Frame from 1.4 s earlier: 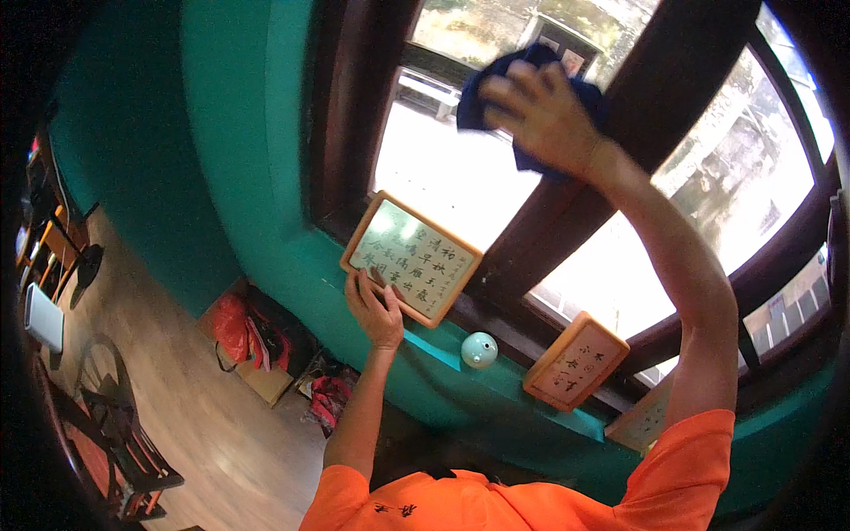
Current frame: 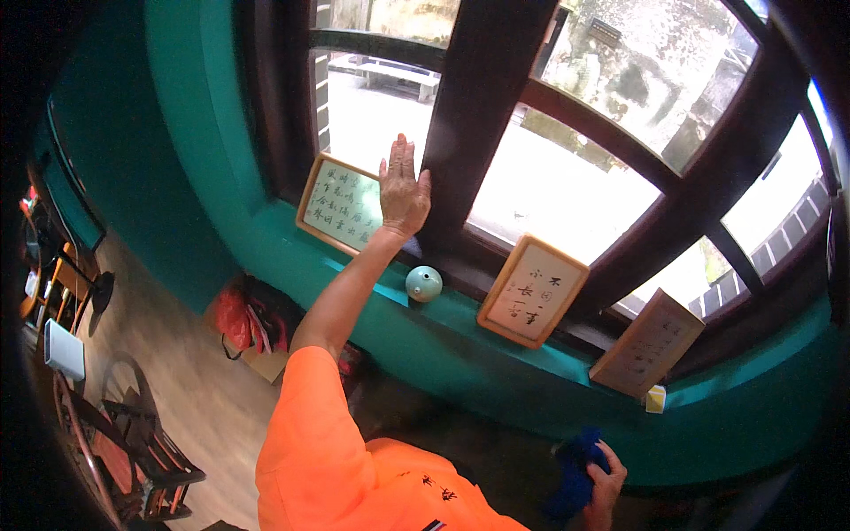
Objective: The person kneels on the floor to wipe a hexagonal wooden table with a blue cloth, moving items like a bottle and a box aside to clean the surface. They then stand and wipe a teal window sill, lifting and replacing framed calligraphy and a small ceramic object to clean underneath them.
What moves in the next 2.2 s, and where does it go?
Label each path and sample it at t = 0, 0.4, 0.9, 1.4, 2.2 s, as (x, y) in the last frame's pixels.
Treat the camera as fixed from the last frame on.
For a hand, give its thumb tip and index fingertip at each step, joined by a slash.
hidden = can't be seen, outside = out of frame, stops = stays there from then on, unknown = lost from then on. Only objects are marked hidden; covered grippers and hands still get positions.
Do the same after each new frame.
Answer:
blue cloth: (576, 475) (551, 454) (553, 333) (447, 82) (426, 98)
left hand: (426, 173)/(409, 141) (417, 167)/(406, 137) (378, 186)/(365, 160) (341, 229)/(314, 212) (336, 230)/(310, 214)
right hand: (590, 466)/(595, 442) (565, 447)/(570, 424) (568, 338)/(561, 311) (415, 119)/(412, 111) (443, 109)/(418, 106)

